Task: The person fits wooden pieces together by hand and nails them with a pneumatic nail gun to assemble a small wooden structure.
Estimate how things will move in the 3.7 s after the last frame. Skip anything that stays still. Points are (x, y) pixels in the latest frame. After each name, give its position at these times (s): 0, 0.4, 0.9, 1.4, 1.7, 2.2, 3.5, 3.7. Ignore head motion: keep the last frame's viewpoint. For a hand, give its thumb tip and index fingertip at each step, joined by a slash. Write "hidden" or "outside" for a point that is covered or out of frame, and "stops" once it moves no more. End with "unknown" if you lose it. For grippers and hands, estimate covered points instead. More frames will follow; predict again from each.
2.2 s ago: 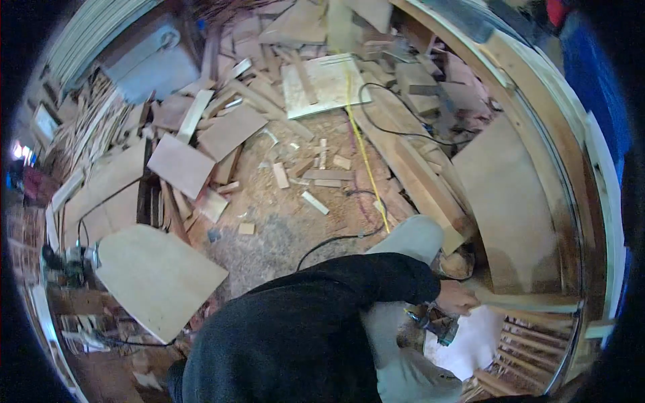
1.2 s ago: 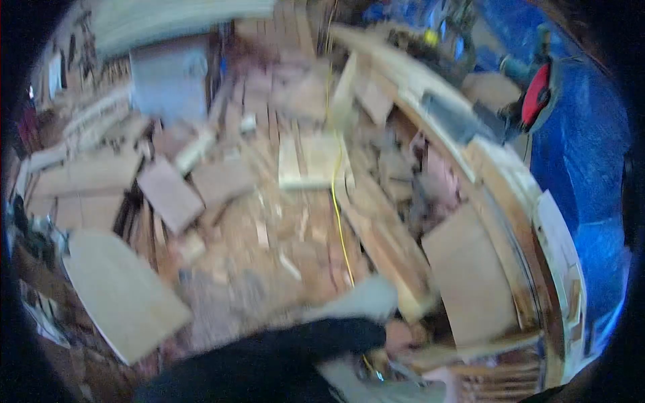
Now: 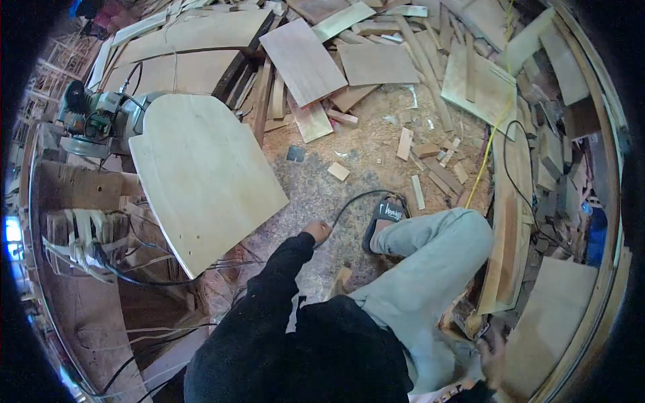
small rectangular wood block: (339, 171) (343, 173) (332, 186) stops
left hand: (331, 231)/(325, 228) (339, 182)/(338, 165) (330, 202)/(324, 190) (339, 244)/(337, 234) (317, 217)/(317, 215) (418, 236)/(422, 211) unknown
right hand: (480, 347)/(491, 330) (473, 343)/(478, 341) (477, 337)/(485, 331) (469, 320)/(475, 314) (466, 308)/(470, 301) (484, 284)/(497, 270) unknown

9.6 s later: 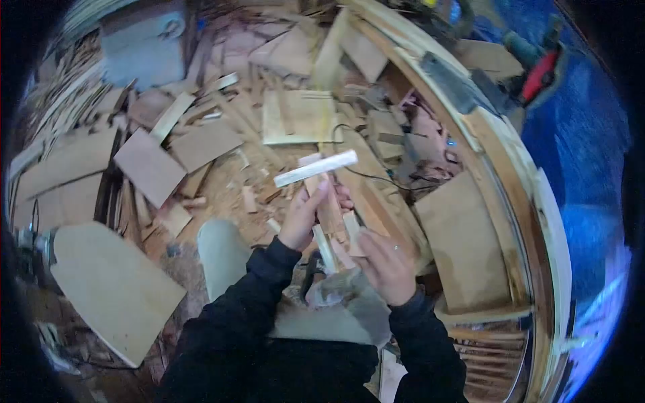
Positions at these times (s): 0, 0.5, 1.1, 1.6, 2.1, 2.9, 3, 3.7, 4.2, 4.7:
T-shaped wooden assembly: (322, 186) (333, 209) (337, 213) (338, 216) (340, 220) (334, 227) (338, 227) (355, 243) stops
left hand: (316, 178)/(330, 173) (334, 224)/(335, 210) (341, 226)/(342, 211) (342, 233)/(344, 215) (343, 236)/(347, 218) (339, 245)/(340, 223) (340, 244)/(343, 225) (358, 259)/(361, 248) (357, 261)/(358, 245) (361, 261)/(360, 234)
right hand: (367, 255)/(365, 232) (345, 205)/(340, 188) (349, 208)/(346, 193) (360, 220)/(352, 189) (362, 219)/(353, 204) (428, 281)/(428, 274) (421, 306)/(420, 300) (384, 247)/(382, 232) (371, 247)/(374, 229) (370, 247)/(379, 231)

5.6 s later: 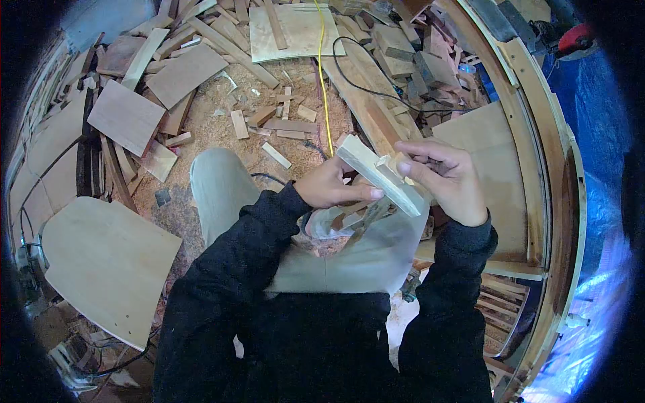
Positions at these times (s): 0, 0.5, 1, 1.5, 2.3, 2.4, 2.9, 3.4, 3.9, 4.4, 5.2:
T-shaped wooden assembly: (377, 176) (373, 176) (368, 174) (368, 172) (369, 175) (368, 174) (367, 176) (367, 173) (363, 170) (373, 180) (367, 181)
tiny wooden wedge: (382, 161) (377, 163) (374, 162) (374, 163) (372, 164) (372, 163) (372, 165) (374, 164) (372, 164) (379, 179) (373, 181)
left hand: (378, 197)/(380, 160) (379, 181)/(383, 177) (385, 176)/(382, 174) (385, 179)/(384, 164) (381, 179)/(382, 164) (381, 179)/(380, 168) (382, 181)/(384, 165) (379, 176)/(376, 178) (381, 178)/(374, 163) (386, 195)/(380, 161) (378, 196)/(378, 158)
right hand: (405, 167)/(398, 146) (395, 164)/(390, 149) (391, 166)/(385, 153) (397, 169)/(393, 150) (407, 177)/(388, 161) (406, 175)/(389, 157) (404, 177)/(387, 161) (405, 180)/(390, 161) (396, 178)/(389, 160) (406, 193)/(406, 182) (400, 194)/(400, 183)

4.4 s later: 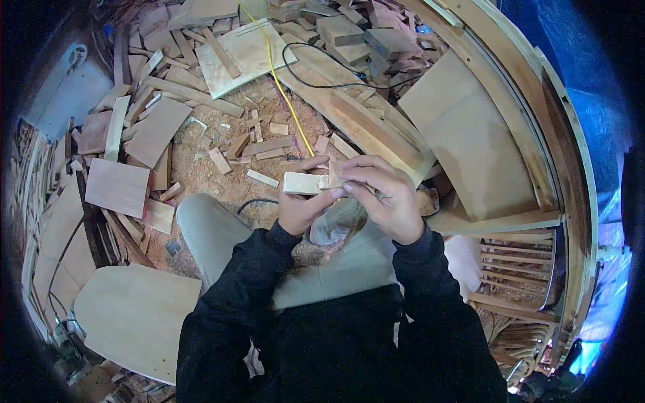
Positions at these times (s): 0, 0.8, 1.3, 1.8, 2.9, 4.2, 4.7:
T-shaped wooden assembly: (319, 184) (314, 187) (313, 187) (315, 187) (315, 183) (312, 184) (327, 196)
left hand: (340, 194)/(327, 161) (334, 197)/(324, 159) stops
right hand: (354, 187)/(349, 176) (348, 190)/(344, 179) (349, 191)/(342, 179) (351, 190)/(348, 179) (366, 184)/(360, 164) (347, 197)/(347, 178) (337, 217)/(338, 178)

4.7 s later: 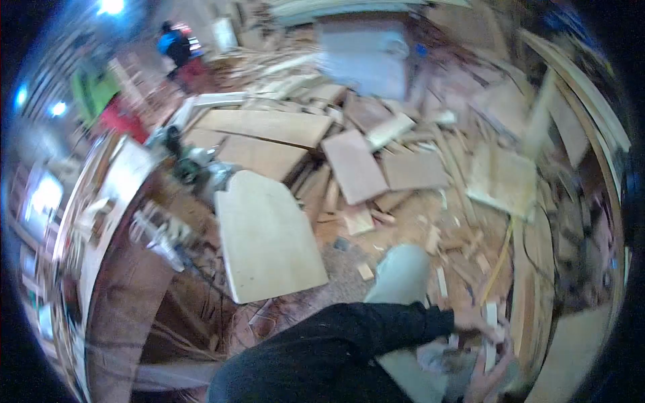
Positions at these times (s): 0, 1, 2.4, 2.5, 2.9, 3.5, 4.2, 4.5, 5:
T-shaped wooden assembly: (491, 338) (503, 331) (492, 345) (492, 349) (493, 368) (477, 355) (439, 362) (441, 362) (444, 356)
tiny wooden wedge: hidden hidden hidden hidden (490, 367) (472, 348) hidden hidden hidden
left hand: (493, 340)/(504, 325) (491, 331)/(504, 306) (485, 339)/(495, 329) (484, 344)/(496, 334) (485, 370)/(501, 358) (467, 348)/(484, 337) (447, 352)/(460, 346) (447, 358)/(464, 340) (443, 357)/(463, 343)
right hand: (483, 353)/(506, 334) (497, 344)/(516, 336) (477, 359)/(506, 351) (474, 367)/(507, 359) (471, 400)/(510, 380) (461, 380)/(503, 359) (436, 373)/(470, 353) (435, 370)/(464, 348) (435, 369)/(465, 345)

